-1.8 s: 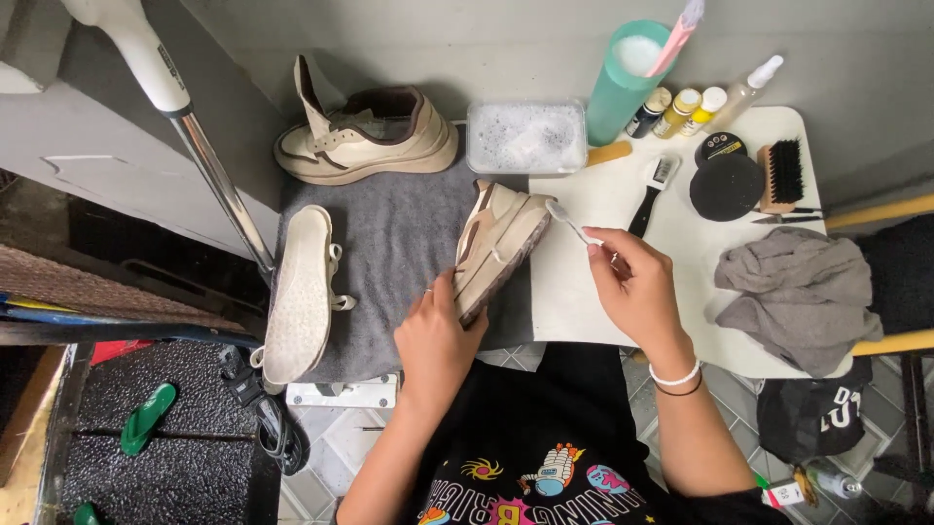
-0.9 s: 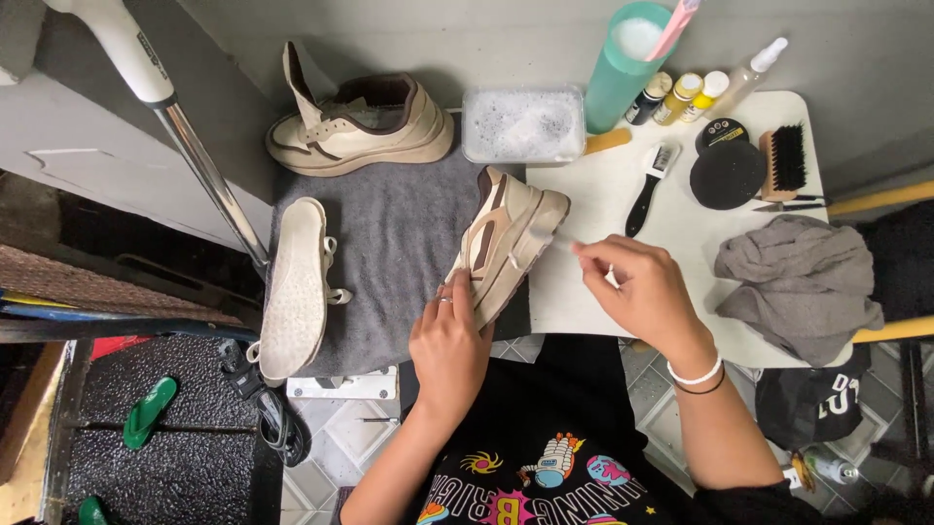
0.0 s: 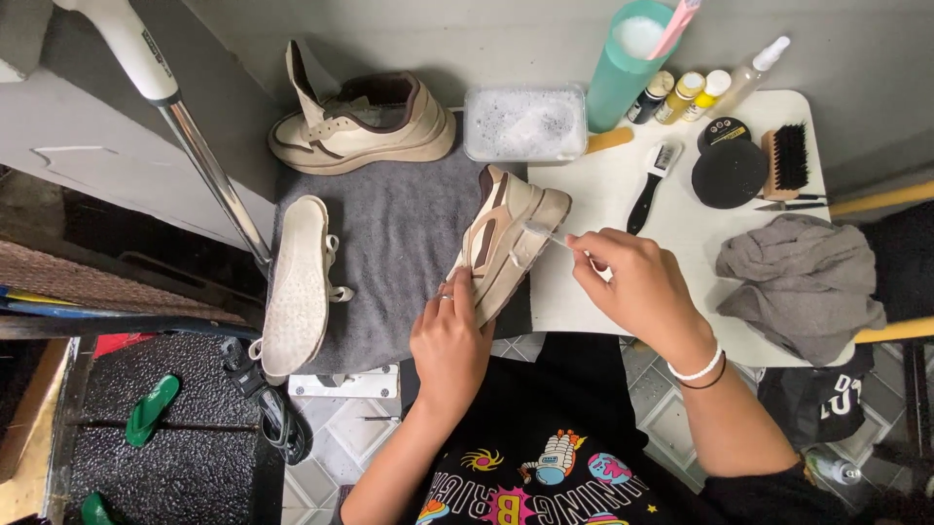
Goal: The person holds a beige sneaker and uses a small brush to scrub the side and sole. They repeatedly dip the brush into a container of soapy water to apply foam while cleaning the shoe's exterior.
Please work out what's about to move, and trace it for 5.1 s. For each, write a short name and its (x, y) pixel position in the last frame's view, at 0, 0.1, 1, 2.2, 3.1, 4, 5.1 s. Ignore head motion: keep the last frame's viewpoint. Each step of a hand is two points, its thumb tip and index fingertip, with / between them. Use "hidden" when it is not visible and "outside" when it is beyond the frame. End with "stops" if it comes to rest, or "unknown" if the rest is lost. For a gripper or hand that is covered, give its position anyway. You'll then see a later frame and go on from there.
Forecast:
small white toothbrush: (562, 241) (553, 250) (563, 248) (534, 269) (538, 257) (526, 246) (521, 266)
right hand: (581, 257)/(573, 265) (575, 265)/(568, 273) (576, 270)/(564, 264) (536, 295)/(531, 285) (535, 281)/(532, 272) (533, 272)/(526, 265) (520, 291)/(513, 285)

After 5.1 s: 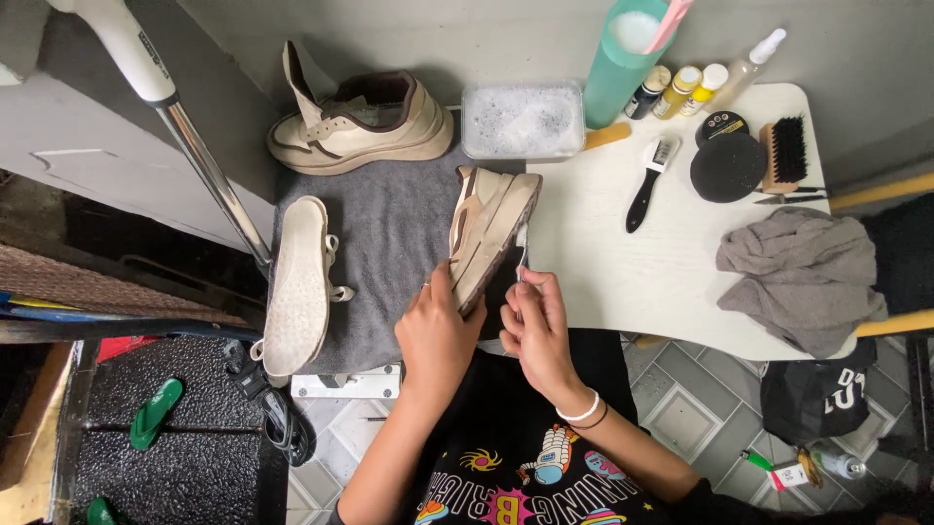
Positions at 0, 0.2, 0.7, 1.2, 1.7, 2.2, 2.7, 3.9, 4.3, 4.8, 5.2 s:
small white toothbrush: (521, 262) (532, 258) (539, 253) (573, 220) (554, 250) (590, 158) (608, 159) (579, 124) (577, 170) (580, 203) (575, 208)
right hand: (520, 287)/(514, 281) (532, 287)/(528, 283) (541, 278)/(535, 275) (595, 240)/(584, 235) (583, 271)/(566, 266) (606, 176)/(596, 159) (637, 184)/(625, 173) (599, 125)/(607, 153) (604, 192)/(588, 174) (610, 223)/(593, 217) (606, 225)/(587, 220)

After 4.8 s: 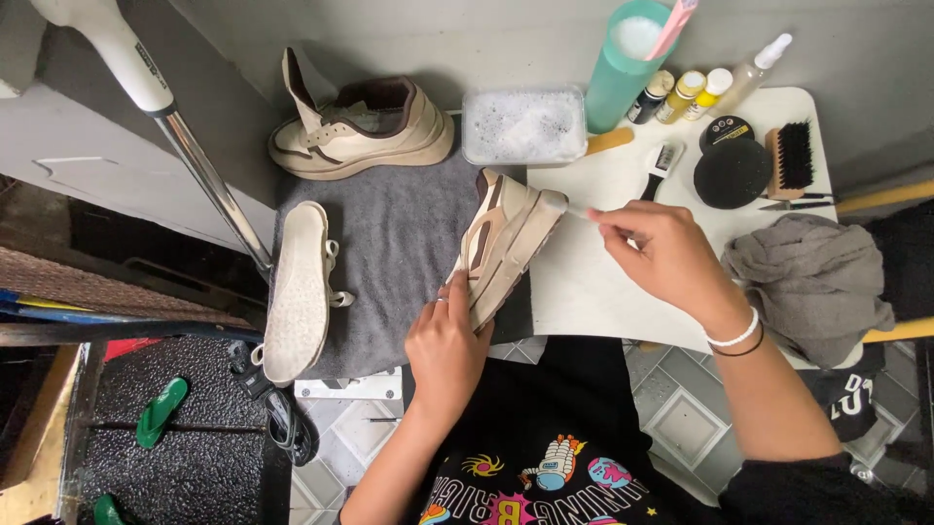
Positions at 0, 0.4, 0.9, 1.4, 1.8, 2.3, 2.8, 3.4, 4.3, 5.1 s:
small white toothbrush: (579, 211) (574, 217) (580, 208) (576, 218) (586, 208) (573, 224) (568, 229) (565, 230) (591, 215) (595, 218)
right hand: (609, 232)/(592, 226) (605, 234)/(586, 229) (610, 224)/(590, 219) (605, 240)/(585, 230) (617, 228)/(596, 221) (603, 241)/(581, 233) (599, 244)/(580, 237) (596, 242)/(577, 238) (617, 235)/(601, 224) (621, 237)/(605, 226)

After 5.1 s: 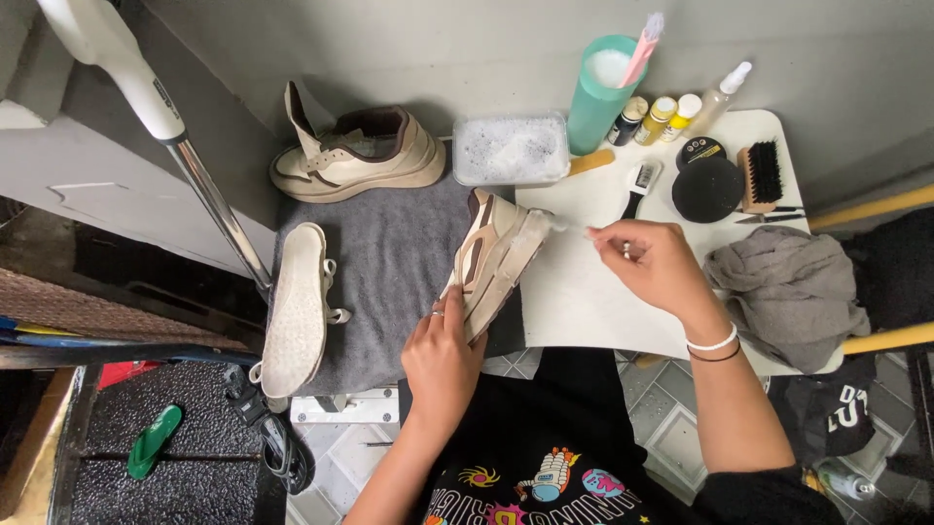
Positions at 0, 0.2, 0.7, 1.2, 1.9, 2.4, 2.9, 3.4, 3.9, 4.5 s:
small white toothbrush: (578, 230) (573, 231) (572, 220) (566, 224) (556, 234) (554, 235) (564, 236) (542, 274) (556, 252) (533, 290)
right hand: (603, 247)/(587, 238) (598, 247)/(580, 240) (598, 239)/(585, 235) (594, 237)/(578, 235) (580, 243)/(567, 246) (580, 245)/(566, 249) (586, 253)/(573, 258) (568, 289)/(555, 296) (577, 269)/(565, 275) (552, 309)/(540, 299)

